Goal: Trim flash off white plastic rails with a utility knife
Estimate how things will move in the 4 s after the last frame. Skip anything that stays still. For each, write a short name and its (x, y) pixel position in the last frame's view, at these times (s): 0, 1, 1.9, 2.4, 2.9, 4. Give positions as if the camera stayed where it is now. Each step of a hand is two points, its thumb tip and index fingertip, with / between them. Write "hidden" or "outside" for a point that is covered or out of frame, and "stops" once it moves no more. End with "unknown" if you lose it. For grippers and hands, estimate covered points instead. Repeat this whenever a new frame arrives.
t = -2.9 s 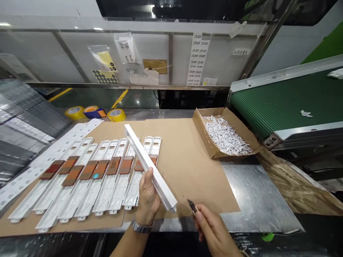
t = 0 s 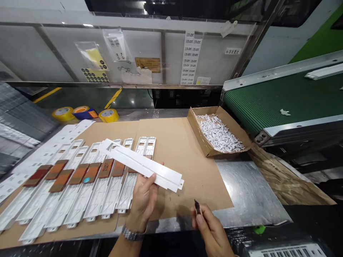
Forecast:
white plastic rail: (143, 165) (126, 168) (132, 171) (177, 193) (176, 188) (176, 175)
utility knife: (198, 210) (184, 203) (190, 198) (209, 191) (195, 173) (182, 161)
left hand: (158, 171)/(153, 161) (158, 175)/(135, 166) (159, 174)/(136, 166) (175, 211)/(175, 191) (174, 201)/(172, 182) (182, 179)/(180, 173)
right hand: (198, 213)/(189, 213) (187, 212)/(184, 196) (193, 208)/(192, 191) (210, 196)/(208, 185) (197, 175)/(194, 168) (184, 158)/(185, 163)

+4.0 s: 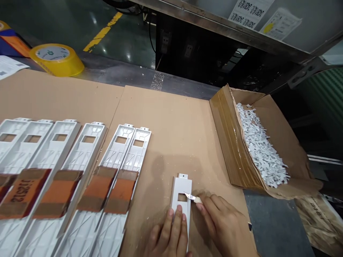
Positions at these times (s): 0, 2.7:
white plastic rail: (180, 221) (200, 235)
utility knife: (197, 200) outside
left hand: (193, 244)/(186, 216) outside/(194, 224)
right hand: (204, 202)/(200, 201) outside/(313, 250)

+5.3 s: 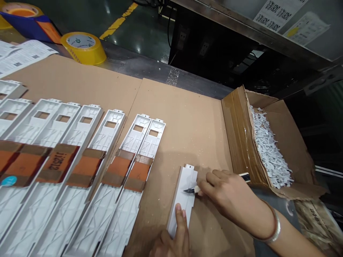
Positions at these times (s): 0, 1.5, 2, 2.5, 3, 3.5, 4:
utility knife: (206, 186) outside outside outside outside outside outside
right hand: (200, 186)/(204, 188) outside unknown

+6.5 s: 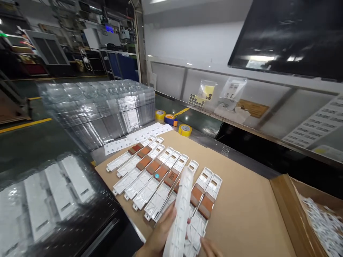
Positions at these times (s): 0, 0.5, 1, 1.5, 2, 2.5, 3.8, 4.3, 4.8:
white plastic rail: (180, 218) (144, 240) (163, 211) (184, 219) (191, 221) (192, 228) (195, 252) (204, 250) (190, 228)
brown taped block: (196, 196) (196, 196) (198, 199) (199, 202) (201, 205) (211, 197) outside outside (186, 246)
white plastic rail: (194, 201) (194, 201) (189, 207) (197, 216) (202, 216) (205, 215) stops
white plastic rail: (203, 215) (203, 215) (202, 219) (209, 221) (213, 223) (219, 230) stops

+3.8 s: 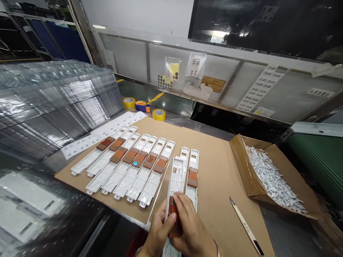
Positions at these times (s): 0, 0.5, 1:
white plastic rail: (174, 207) (181, 203) (171, 193)
brown taped block: (174, 213) (175, 222) (167, 207)
left hand: (175, 211)/(177, 194) (179, 231)/(185, 207) (168, 221)/(162, 197)
right hand: (178, 229)/(175, 199) (183, 197)/(191, 185) (180, 183)/(182, 172)

